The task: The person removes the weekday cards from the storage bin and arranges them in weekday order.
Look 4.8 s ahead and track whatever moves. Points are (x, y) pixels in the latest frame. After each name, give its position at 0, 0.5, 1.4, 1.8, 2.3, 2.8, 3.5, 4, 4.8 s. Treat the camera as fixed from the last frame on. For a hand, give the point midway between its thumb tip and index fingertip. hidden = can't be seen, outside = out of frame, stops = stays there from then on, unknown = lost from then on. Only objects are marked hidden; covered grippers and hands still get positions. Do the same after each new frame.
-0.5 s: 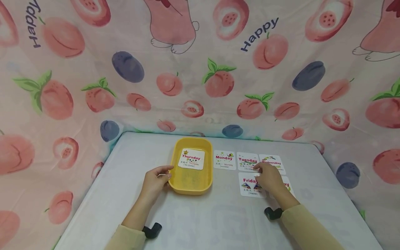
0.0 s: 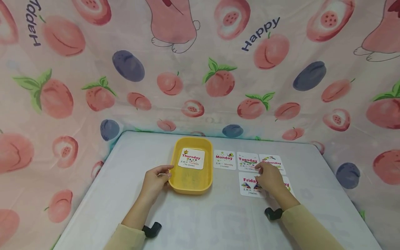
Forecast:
right hand: (256, 173) (257, 171) (251, 162) (244, 158) (236, 155) (226, 155) (216, 150) (207, 145) (190, 144)

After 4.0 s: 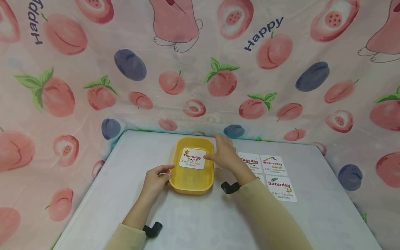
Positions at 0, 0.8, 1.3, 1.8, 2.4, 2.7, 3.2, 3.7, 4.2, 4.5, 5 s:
right hand: (208, 145) (191, 144) (188, 148) (189, 152) (189, 154) (189, 155) (190, 155) (190, 154) (191, 150) (190, 146) (192, 146)

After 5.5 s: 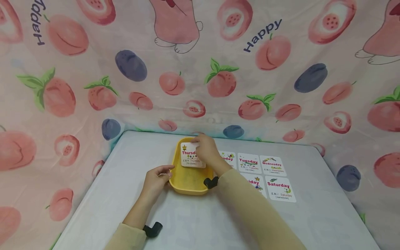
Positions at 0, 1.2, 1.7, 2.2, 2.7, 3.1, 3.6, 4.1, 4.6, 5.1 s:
Thursday flash card: (193, 155) (210, 157) (223, 165) (229, 174) (227, 182) (226, 182) stops
right hand: (196, 144) (216, 145) (229, 154) (236, 163) (232, 172) (232, 172) (232, 173) (230, 173) (232, 167) (228, 160)

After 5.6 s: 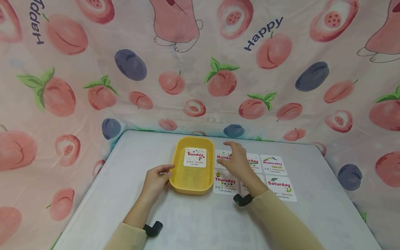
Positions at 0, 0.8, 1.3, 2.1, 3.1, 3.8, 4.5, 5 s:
right hand: (222, 151) (205, 142) (194, 141) (187, 147) (192, 152) (190, 155) (190, 151) (194, 149)

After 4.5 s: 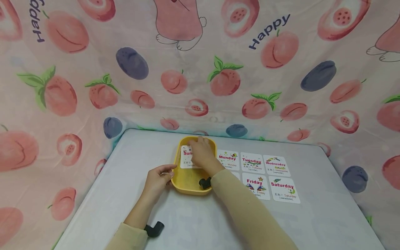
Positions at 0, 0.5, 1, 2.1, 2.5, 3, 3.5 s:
Sunday flash card: (192, 157) (191, 158) (193, 156) (208, 159) (215, 168) (226, 184) (233, 202)
right hand: (191, 151) (196, 149) (198, 145) (213, 148) (221, 156) (232, 170) (238, 188)

